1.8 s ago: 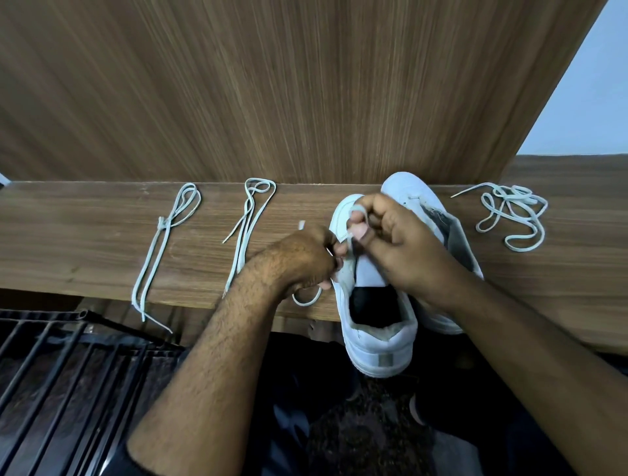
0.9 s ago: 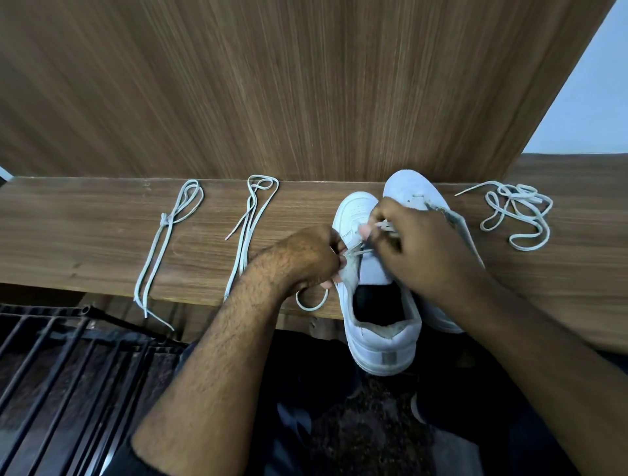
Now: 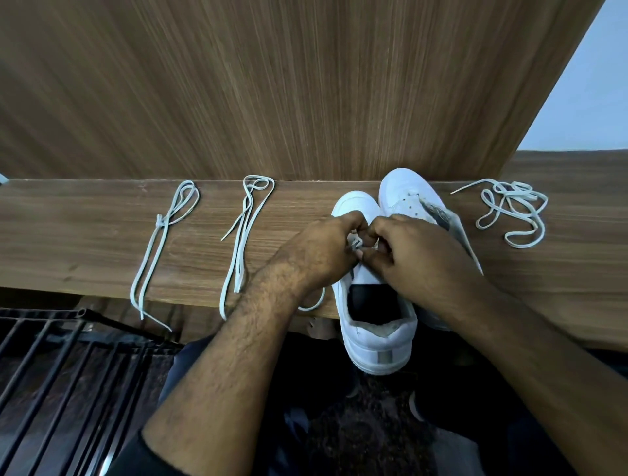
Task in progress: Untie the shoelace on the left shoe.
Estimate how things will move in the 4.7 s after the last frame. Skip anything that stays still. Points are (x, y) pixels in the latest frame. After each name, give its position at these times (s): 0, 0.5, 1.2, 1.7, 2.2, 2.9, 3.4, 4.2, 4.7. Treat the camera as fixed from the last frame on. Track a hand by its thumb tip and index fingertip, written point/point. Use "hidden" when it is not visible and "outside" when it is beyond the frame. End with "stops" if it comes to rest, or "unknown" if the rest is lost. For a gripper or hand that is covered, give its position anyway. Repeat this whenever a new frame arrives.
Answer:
white shoelace: (359, 243) (377, 243) (375, 241) (367, 227) (371, 242) (355, 247) (331, 260) (364, 246) (341, 250)
left hand: (358, 248)/(365, 236) (352, 248)/(360, 242) (382, 248)/(363, 251) (364, 191)/(366, 203) (366, 240)/(361, 246) (366, 249)/(335, 256) (297, 200)/(284, 200) (330, 249)/(338, 251) (329, 251)/(329, 236)
right hand: (356, 245)/(366, 240) (399, 238)/(400, 240) (388, 238)/(393, 243) (395, 234)/(390, 233) (388, 235)/(387, 239) (390, 239)/(384, 238) (394, 236)/(380, 232) (394, 245)/(384, 245) (345, 240)/(351, 256)

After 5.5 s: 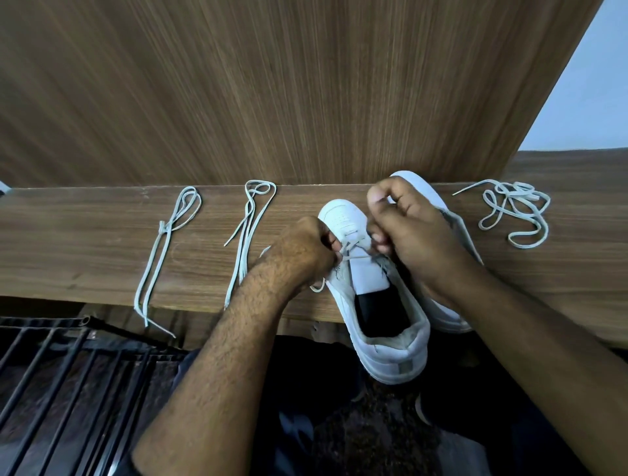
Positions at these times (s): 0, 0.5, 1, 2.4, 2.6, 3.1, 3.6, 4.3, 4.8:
white sneaker: (373, 292) (374, 292) (374, 300) (371, 297) (370, 297) (370, 296) (369, 296) (357, 302) (357, 302)
white shoelace: (353, 246) (351, 239) (344, 254) (370, 242) (355, 242) (350, 244) (355, 241) (368, 247) (349, 248)
left hand: (333, 255)/(336, 254) (332, 252)/(335, 257) (354, 269)/(349, 266) (350, 262)/(354, 241) (356, 250)/(359, 234) (346, 247)/(344, 238) (340, 245)/(344, 249) (337, 254)/(339, 253) (343, 254)/(345, 253)
right hand: (369, 192)/(367, 208) (361, 213)/(352, 232) (343, 246)/(346, 252) (380, 219)/(378, 218) (358, 237)/(358, 233) (376, 245)/(357, 227) (345, 236)/(381, 254) (363, 205)/(361, 233) (345, 249)/(357, 253)

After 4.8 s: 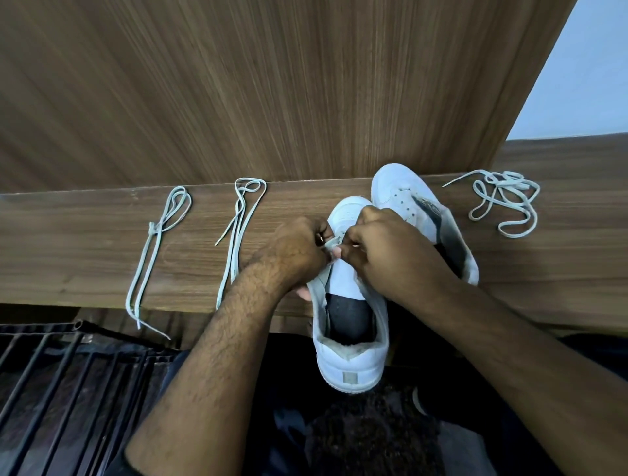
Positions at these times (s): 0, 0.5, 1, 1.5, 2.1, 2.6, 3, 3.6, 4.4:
white shoelace: (339, 242) (342, 242) (360, 233) (342, 223) (339, 235) (341, 227) (356, 239) (335, 240) (335, 237)
left hand: (333, 249)/(334, 248) (333, 257)/(336, 250) (333, 256)/(334, 252) (330, 250)/(333, 247) (339, 244)/(346, 236) (318, 181)/(315, 177) (345, 238)/(347, 240) (321, 167)/(320, 186) (323, 155)/(318, 172)
right hand: (334, 244)/(347, 247) (351, 238)/(343, 231) (357, 196)/(353, 208) (340, 211)/(335, 231) (331, 243)/(334, 222) (378, 240)/(368, 228) (373, 240)/(366, 229) (377, 239)/(369, 227) (379, 237)/(361, 218)

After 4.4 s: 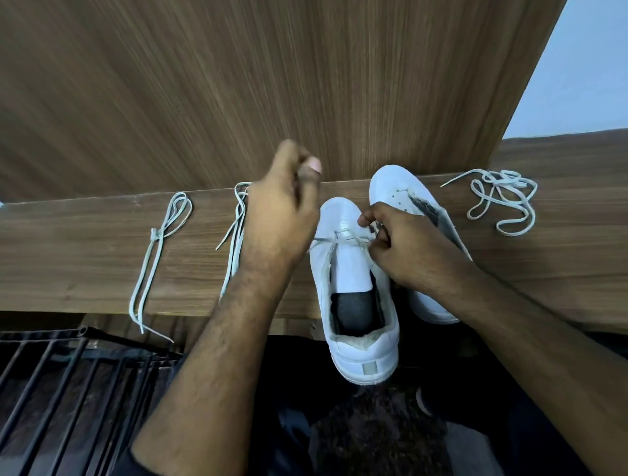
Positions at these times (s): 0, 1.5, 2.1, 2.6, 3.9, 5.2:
white sneaker: (354, 292) (354, 292) (344, 296) (331, 299) (331, 293) (329, 242)
white shoelace: (332, 239) (356, 236) (352, 238) (380, 200) (373, 215) (445, 158)
left hand: (318, 159)/(314, 176) (325, 250)/(342, 233) (314, 242)/(328, 222) (318, 247)/(326, 233) (307, 245)/(321, 236) (407, 160)/(415, 184)
right hand: (376, 238)/(358, 220) (365, 239)/(363, 243) (364, 201)/(363, 211) (405, 142)/(390, 162) (376, 166)/(367, 183) (495, 85)/(470, 106)

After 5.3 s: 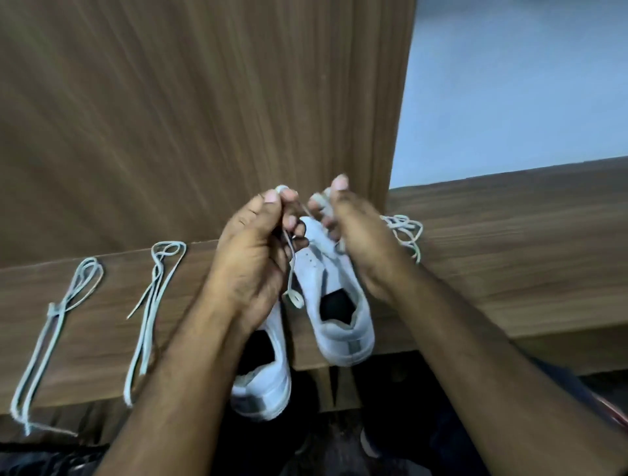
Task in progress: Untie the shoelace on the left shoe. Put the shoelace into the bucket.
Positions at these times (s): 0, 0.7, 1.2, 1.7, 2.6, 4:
white sneaker: (263, 353) (263, 353) (263, 353) (263, 353) hidden (265, 297)
white sneaker: (332, 292) (332, 292) (332, 292) (332, 292) (332, 292) (350, 274)
white shoelace: (299, 216) (404, 176) (401, 229) (417, 251) outside hidden
white shoelace: (403, 233) (403, 233) (405, 241) (422, 261) outside hidden
left hand: (279, 191)/(297, 199) (400, 193)/(406, 191) (397, 269)/(390, 212) (348, 232)/(358, 242) outside (352, 289)/(332, 263)
right hand: (332, 175)/(311, 208) (404, 182)/(400, 202) (398, 255)/(411, 210) (432, 253)/(429, 244) outside (350, 273)/(358, 249)

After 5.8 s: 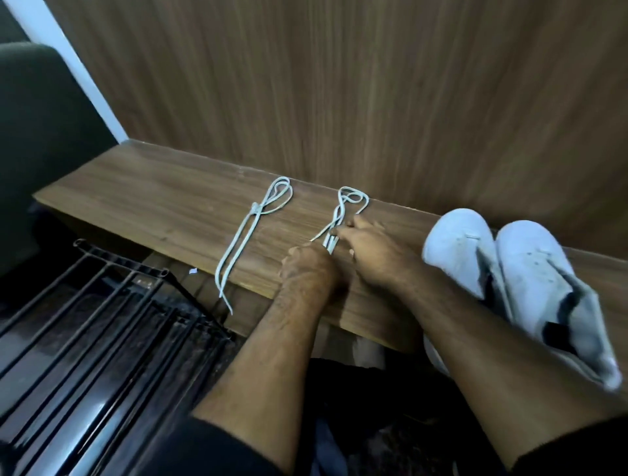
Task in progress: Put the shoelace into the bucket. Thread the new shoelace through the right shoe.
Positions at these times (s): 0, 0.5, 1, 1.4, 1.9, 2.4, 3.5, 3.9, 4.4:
white sneaker: (551, 299) (551, 299) (551, 299) (551, 299) (551, 299) (553, 321) (552, 387) stops
white shoelace: (337, 224) (338, 231) (373, 228) (510, 196) outside outside outside outside outside
right hand: (347, 250)/(334, 236) (333, 233)/(336, 234) (372, 242)/(366, 234) (512, 164)/(499, 170) outside outside/(612, 279) (594, 309)/(585, 312) (604, 305)/(590, 309) (578, 305)/(569, 306)

